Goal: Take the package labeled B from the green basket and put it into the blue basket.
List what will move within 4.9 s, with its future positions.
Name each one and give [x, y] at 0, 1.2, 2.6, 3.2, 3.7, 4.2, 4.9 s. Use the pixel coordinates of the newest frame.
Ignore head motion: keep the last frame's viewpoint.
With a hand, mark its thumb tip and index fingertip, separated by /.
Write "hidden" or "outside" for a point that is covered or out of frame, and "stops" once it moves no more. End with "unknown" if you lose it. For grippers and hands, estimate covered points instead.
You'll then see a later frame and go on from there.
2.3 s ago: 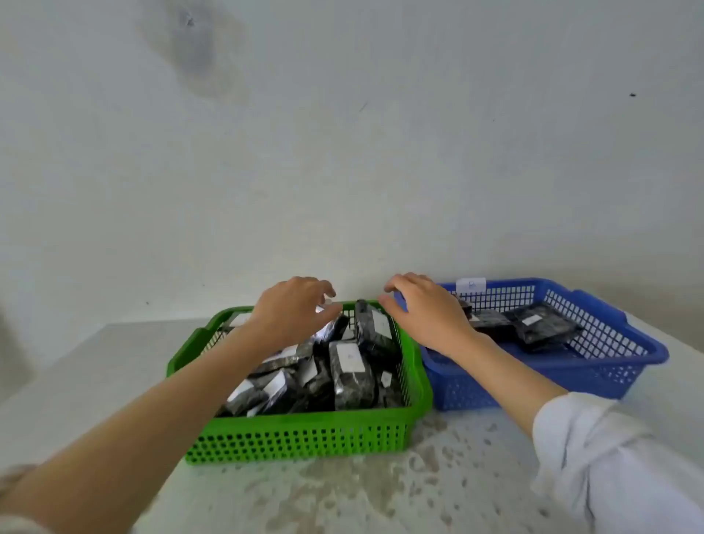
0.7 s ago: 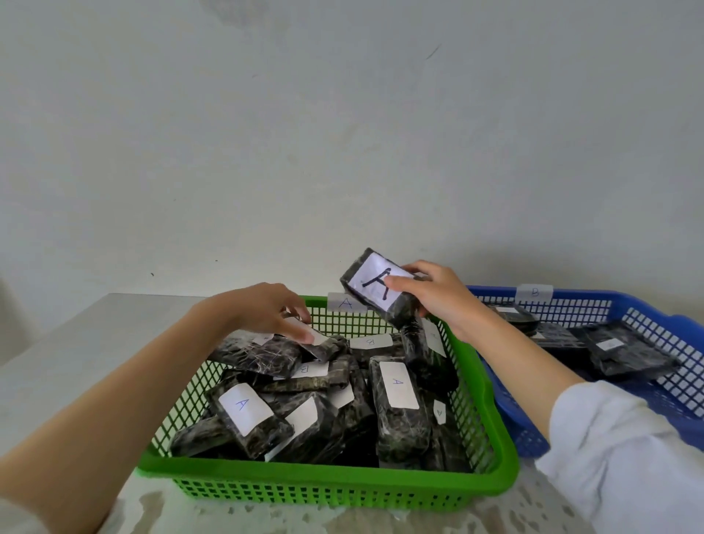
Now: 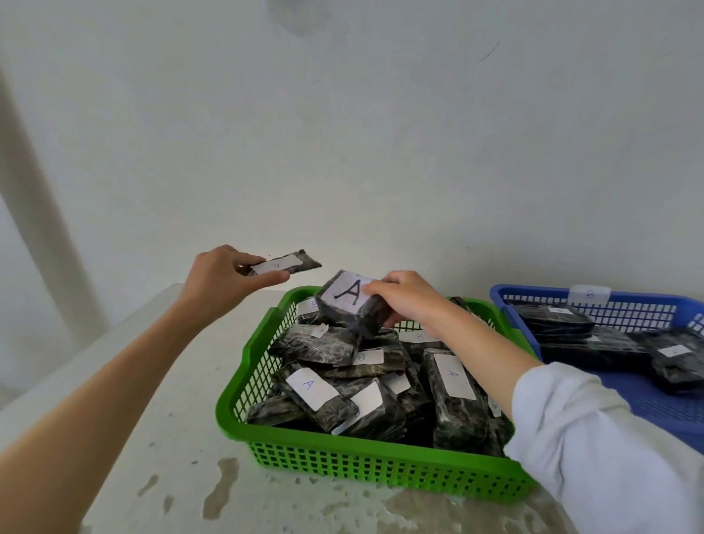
thick black package with large A label: [352, 303] hidden [407, 320] stops
thin flat black package labeled A: [284, 264] [282, 260] [316, 346] stops
small black package labeled B: [309, 309] [323, 298] [401, 263] [404, 269] [395, 285] [397, 281] [654, 298]
small oblong black package labeled B: hidden [333, 323] [333, 323] [345, 323] [355, 322] [345, 313] [537, 287]
left hand: [289, 271]/[268, 259] [286, 261]/[260, 264] [363, 299]/[329, 311] [355, 306]/[334, 315] [349, 314]/[319, 312] [347, 296]/[332, 308] [522, 280]/[519, 290]
right hand: [362, 286]/[370, 293] [323, 309]/[332, 290] [400, 268]/[404, 250] [402, 274]/[406, 257] [394, 291]/[399, 268] [395, 287]/[401, 263] [648, 287]/[660, 274]

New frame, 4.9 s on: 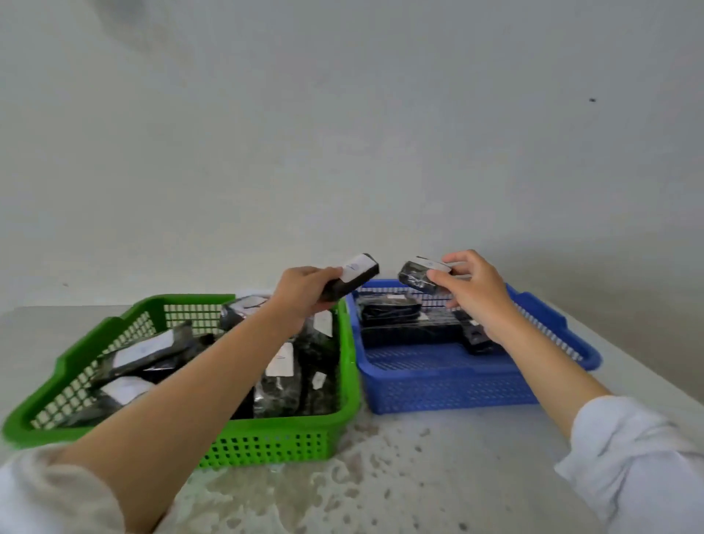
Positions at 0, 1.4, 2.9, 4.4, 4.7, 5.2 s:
thick black package with large A label: [244, 312] [244, 312] [244, 312] [215, 279] [179, 286] [169, 314]
small black package labeled B: [424, 275] [428, 295] stops
small oblong black package labeled B: [352, 275] [423, 270] [445, 310] stops
wide black package labeled A: [319, 334] [319, 334] [319, 334] [320, 331] [317, 334] [302, 312]
left hand: [340, 270]/[336, 278] [410, 261]/[408, 261] [360, 285]/[349, 300] [228, 275]/[205, 267] [191, 277]/[163, 270] [189, 298]/[155, 304]
right hand: [428, 268]/[439, 258] [433, 271]/[428, 258] [452, 312]/[455, 299] [287, 301]/[312, 297] [278, 310]/[308, 315] [269, 293]/[276, 283]

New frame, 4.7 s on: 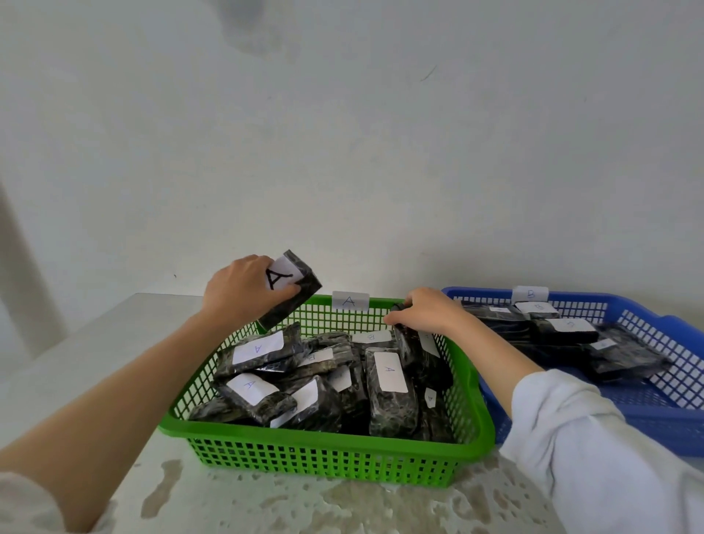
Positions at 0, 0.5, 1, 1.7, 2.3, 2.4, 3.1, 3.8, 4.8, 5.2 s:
thick black package with large A label: [289, 286] [276, 313] [271, 314] [263, 314] stops
flat black package labeled B: [318, 359] [318, 359] [317, 360] [244, 267] [306, 262] [325, 275] [340, 285] [486, 271] [502, 315] [526, 311]
long black package labeled B: [372, 339] [372, 339] [372, 339] [372, 339] [372, 339] [379, 339] [374, 325] [558, 290] [526, 396] [524, 397]
wide black package labeled A: [422, 346] [411, 322] [447, 297] [340, 347] stops
left hand: [300, 278]/[271, 269] [294, 298]/[259, 301] [344, 370]/[350, 342] [247, 231]/[233, 235] [312, 232]/[293, 228] [334, 245]/[313, 237] [340, 272]/[332, 241] [462, 252]/[456, 233] [478, 293]/[467, 283] [502, 288]/[486, 285]
right hand: [379, 316]/[409, 324] [375, 299]/[377, 288] [411, 263]/[418, 254] [284, 324]/[308, 312] [400, 321]/[424, 332] [393, 323]/[415, 334] [379, 315]/[388, 297] [617, 277]/[619, 261] [589, 402]/[574, 390] [532, 311]/[523, 303]

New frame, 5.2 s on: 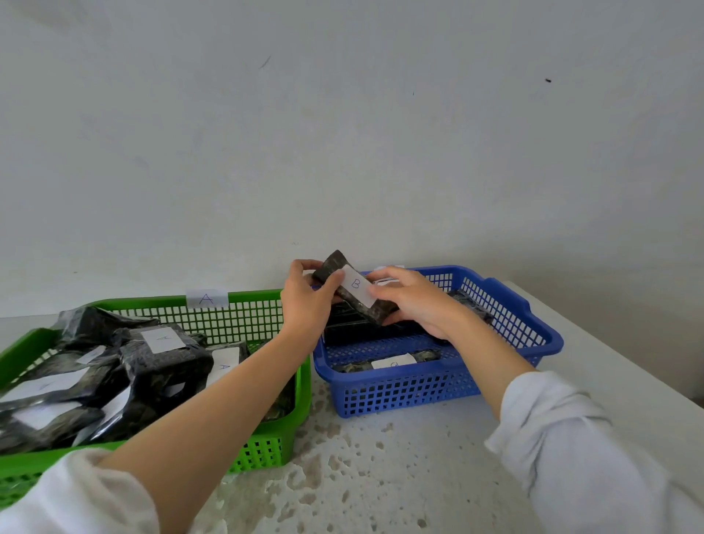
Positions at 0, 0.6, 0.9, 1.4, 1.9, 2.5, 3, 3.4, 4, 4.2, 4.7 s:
flat black package labeled B: [355, 287] [456, 289] [448, 298] [443, 306] stops
wide black package labeled A: [164, 352] [164, 352] [164, 352] [164, 352] [164, 352] [136, 336] [135, 299] [168, 319] [164, 329] stops
rounded black package labeled A: [224, 364] [224, 364] [224, 364] [224, 364] [224, 364] [221, 389] [277, 287] [277, 285] [185, 281] [155, 290] [144, 294]
left hand: [338, 268]/[324, 267] [317, 306]/[310, 312] [316, 304]/[311, 307] [319, 300]/[313, 305] [223, 319]/[196, 313] [156, 332]/[154, 281] [141, 279]/[127, 258] [174, 296]/[159, 278] [195, 279]/[177, 261] [168, 284]/[146, 266] [161, 286]/[131, 274]
right hand: [367, 287]/[362, 280] [474, 293]/[469, 291] [463, 290]/[464, 296] [455, 284]/[460, 292] [241, 308]/[244, 302] [198, 373]/[223, 349] [270, 252]/[292, 248] [274, 253]/[294, 254] [236, 259]/[238, 263] [230, 373]/[234, 347] [223, 369]/[236, 351]

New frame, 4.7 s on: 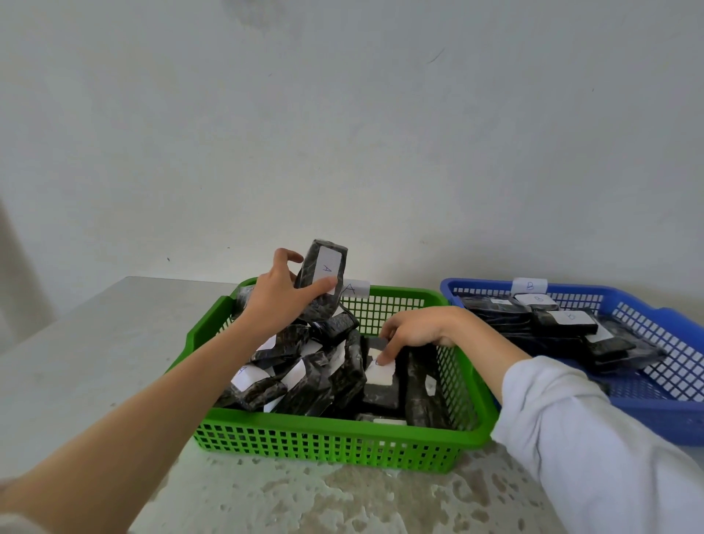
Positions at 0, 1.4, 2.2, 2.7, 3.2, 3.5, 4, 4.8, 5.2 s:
rounded black package labeled A: [321, 279] [386, 333] stops
square black package with torn B label: [381, 375] [459, 298] [450, 303] [624, 298] [651, 314] [624, 314] [621, 318] [633, 319] [633, 319]
small rectangular black package labeled B: hidden [322, 394] [342, 387] [504, 295] [529, 295] [527, 295] [528, 293] [528, 289] [573, 282]
left hand: [335, 273]/[302, 257] [369, 364]/[353, 362] [374, 367]/[364, 348] [486, 271]/[490, 289] [520, 271]/[493, 275] [515, 271]/[490, 276] [518, 272]/[493, 275] [514, 268]/[494, 276] [488, 287]/[450, 258]
right hand: [374, 360]/[375, 344] [462, 283]/[475, 273] [453, 285]/[464, 274] [628, 277]/[644, 269] [646, 293]/[673, 283] [622, 294]/[633, 290] [605, 337]/[615, 311] [551, 276]/[531, 282] [570, 281]/[577, 274]

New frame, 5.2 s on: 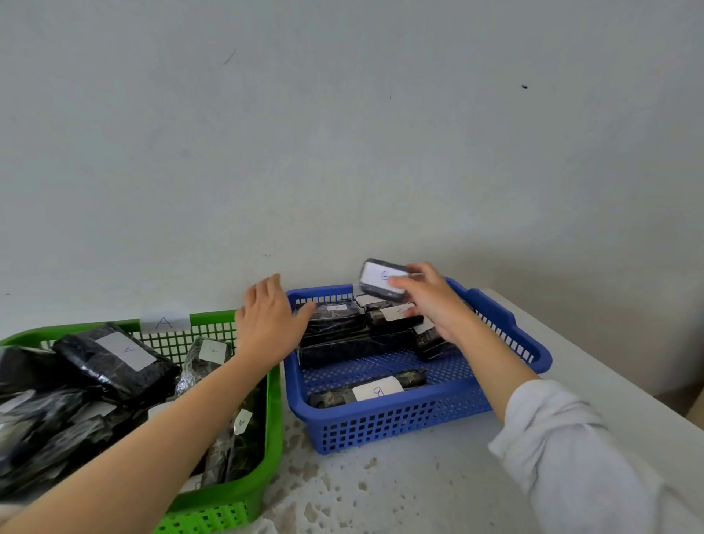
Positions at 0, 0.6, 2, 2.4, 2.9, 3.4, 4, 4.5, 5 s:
rounded black package labeled A: [205, 364] [205, 364] [205, 364] [205, 364] [205, 348] [230, 319] [185, 331] [151, 343] [147, 339]
small rectangular black package labeled B: [386, 280] [404, 286] [398, 293] stops
long narrow black package with tiny label: [229, 437] [229, 437] [229, 437] [229, 437] [229, 437] [229, 437] [229, 437] [224, 428] [222, 337]
left hand: [311, 297]/[276, 272] [287, 311]/[282, 312] [291, 301]/[281, 306] [161, 370]/[157, 367] [155, 437]/[169, 394] [170, 458]/[190, 378] [162, 310]/[161, 316] [151, 320]/[115, 304] [128, 308]/[113, 298]
right hand: [387, 279]/[395, 271] [414, 272]/[427, 280] [389, 287]/[399, 276] [206, 349]/[201, 336] [163, 364]/[174, 339] [204, 316]/[208, 291] [163, 388]/[183, 305] [205, 407]/[261, 390] [214, 292]/[248, 269]

